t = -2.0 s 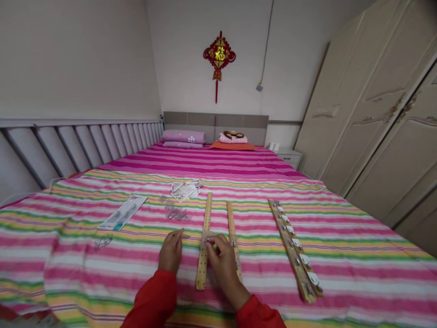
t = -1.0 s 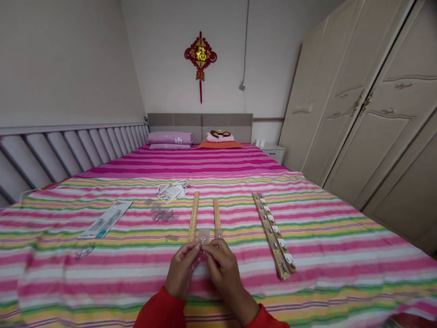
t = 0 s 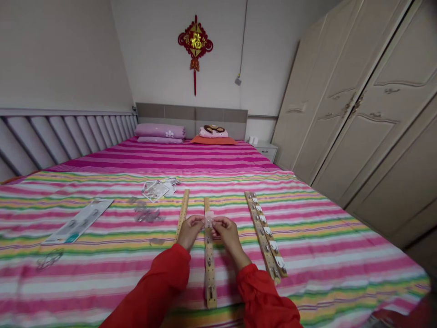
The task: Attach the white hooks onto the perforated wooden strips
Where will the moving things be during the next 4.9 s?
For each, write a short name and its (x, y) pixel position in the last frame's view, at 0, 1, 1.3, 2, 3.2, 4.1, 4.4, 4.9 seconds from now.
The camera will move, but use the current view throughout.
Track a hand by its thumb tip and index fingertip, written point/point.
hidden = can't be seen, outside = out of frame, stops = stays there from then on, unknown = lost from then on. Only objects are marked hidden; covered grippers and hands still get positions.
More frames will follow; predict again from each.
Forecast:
perforated wooden strip with hooks: (209, 246) (209, 246) (209, 246) (209, 244) (209, 270) stops
clear adhesive hook: (209, 220) (208, 223) (208, 224) (208, 225) (207, 247) stops
clear adhesive hook: (157, 241) (157, 241) (157, 241) (157, 241) (157, 241) (159, 231) (178, 237) (196, 247)
right hand: (212, 221)/(213, 221) (212, 223)/(211, 225) (211, 223)/(212, 225) (212, 221)/(213, 228) (213, 239)/(215, 254) (217, 238)/(215, 245) (217, 239)/(215, 242) (204, 244)/(204, 244)

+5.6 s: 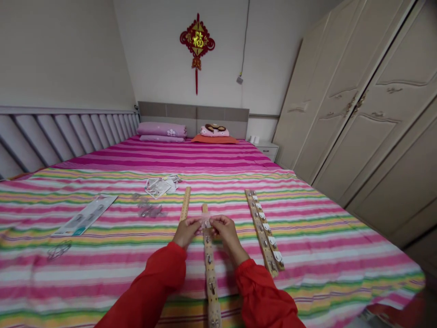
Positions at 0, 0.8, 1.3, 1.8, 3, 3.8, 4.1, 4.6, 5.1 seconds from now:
clear adhesive hook: hidden hidden hidden hidden hidden hidden (158, 209) (165, 210) (185, 217)
left hand: (207, 220)/(204, 222) (205, 219)/(203, 219) (205, 220)/(203, 219) (205, 221)/(205, 217) (206, 220)/(201, 214) (161, 208)/(158, 209) (161, 205)/(159, 208) (163, 210)/(162, 208) (181, 218)/(178, 217)

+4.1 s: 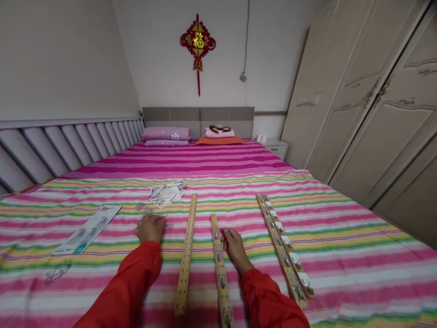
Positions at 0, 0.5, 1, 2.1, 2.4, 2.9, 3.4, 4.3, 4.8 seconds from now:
clear adhesive hook: (163, 221) (169, 223) (192, 234) (206, 279) (213, 278) (214, 273) (214, 231) (214, 220) (214, 221)
left hand: (165, 217)/(163, 219) (167, 223)/(166, 221) (186, 235)/(184, 233) (200, 280)/(196, 270) (204, 276)/(200, 267) (210, 261)/(208, 247) (215, 229)/(211, 227) (211, 216)/(210, 218) unknown
right hand: (225, 227)/(222, 233) (225, 228)/(223, 234) (228, 229)/(227, 234) (221, 270)/(220, 266) (224, 268)/(221, 270) (220, 269)/(221, 270) (218, 230)/(220, 233) (217, 216)/(219, 218) (217, 217)/(219, 219)

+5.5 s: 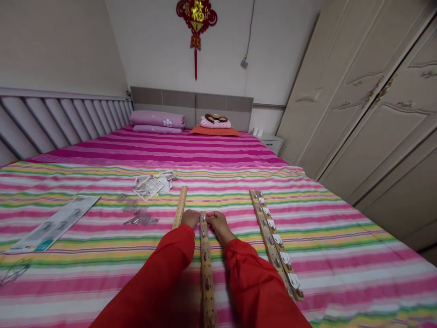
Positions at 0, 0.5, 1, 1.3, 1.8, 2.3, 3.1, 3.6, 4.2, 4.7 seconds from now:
perforated wooden strip with hooks: (206, 269) (207, 270) (207, 277) (207, 277) (208, 280) (208, 283) (258, 243) stops
perforated wooden strip: (178, 221) (178, 221) (178, 221) (178, 221) (178, 221) (178, 221) (178, 221) (178, 221) (176, 233) (180, 230)
left hand: (201, 214)/(199, 220) (201, 212)/(199, 219) (196, 211)/(200, 219) (195, 227)/(197, 223) (194, 250)/(195, 232) (192, 256)/(193, 236) (191, 254)/(193, 236) (193, 256)/(195, 238) (164, 275)/(159, 264) (176, 282)/(172, 256)
right hand: (206, 219)/(208, 216) (206, 220)/(208, 216) (213, 225)/(214, 230) (227, 267)/(224, 269) outside outside (272, 309)/(269, 303) (275, 310)/(273, 303) outside outside

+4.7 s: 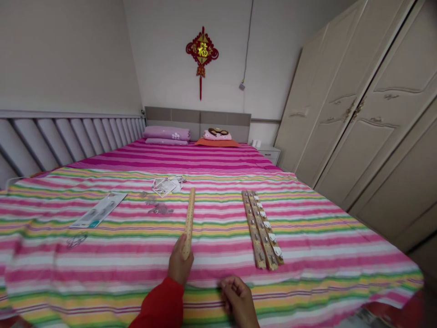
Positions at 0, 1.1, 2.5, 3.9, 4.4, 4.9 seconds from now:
perforated wooden strip: (189, 222) (197, 233) stops
clear adhesive hook: hidden (157, 209) (179, 239) (200, 258) (195, 260) (195, 260)
left hand: (190, 251)/(186, 235) (164, 212)/(163, 216) (176, 246)/(176, 247) (190, 272)/(192, 265) (193, 261)/(190, 263) (194, 260)/(191, 265)
right hand: (223, 280)/(222, 287) (206, 245)/(206, 252) (205, 242)/(205, 248) (206, 247)/(206, 248) (198, 249)/(199, 246) (197, 249)/(198, 248)

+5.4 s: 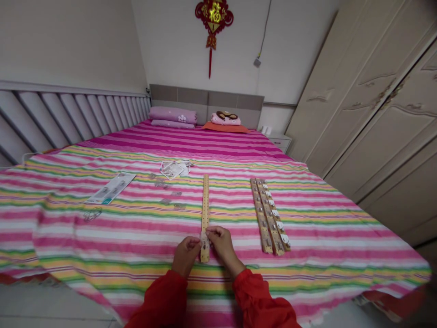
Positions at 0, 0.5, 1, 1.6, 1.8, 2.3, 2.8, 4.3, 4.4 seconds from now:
clear adhesive hook: (165, 201) (165, 201) (165, 201) (165, 201) (165, 201) (166, 201) (196, 213) (207, 223) (207, 222)
left hand: (203, 242)/(200, 243) (204, 241)/(200, 245) (206, 229)/(201, 240) (205, 231)/(201, 244) (192, 221)/(190, 229) (176, 205)/(178, 205) (194, 218)/(191, 219) (206, 223)/(202, 224) (206, 223)/(202, 224)
right hand: (207, 232)/(207, 231) (208, 230)/(210, 229) (207, 241)/(210, 257) (209, 246)/(212, 259) (213, 244)/(211, 262) (220, 245)/(215, 256) (212, 230)/(213, 237) (211, 221)/(211, 224) (211, 221)/(211, 224)

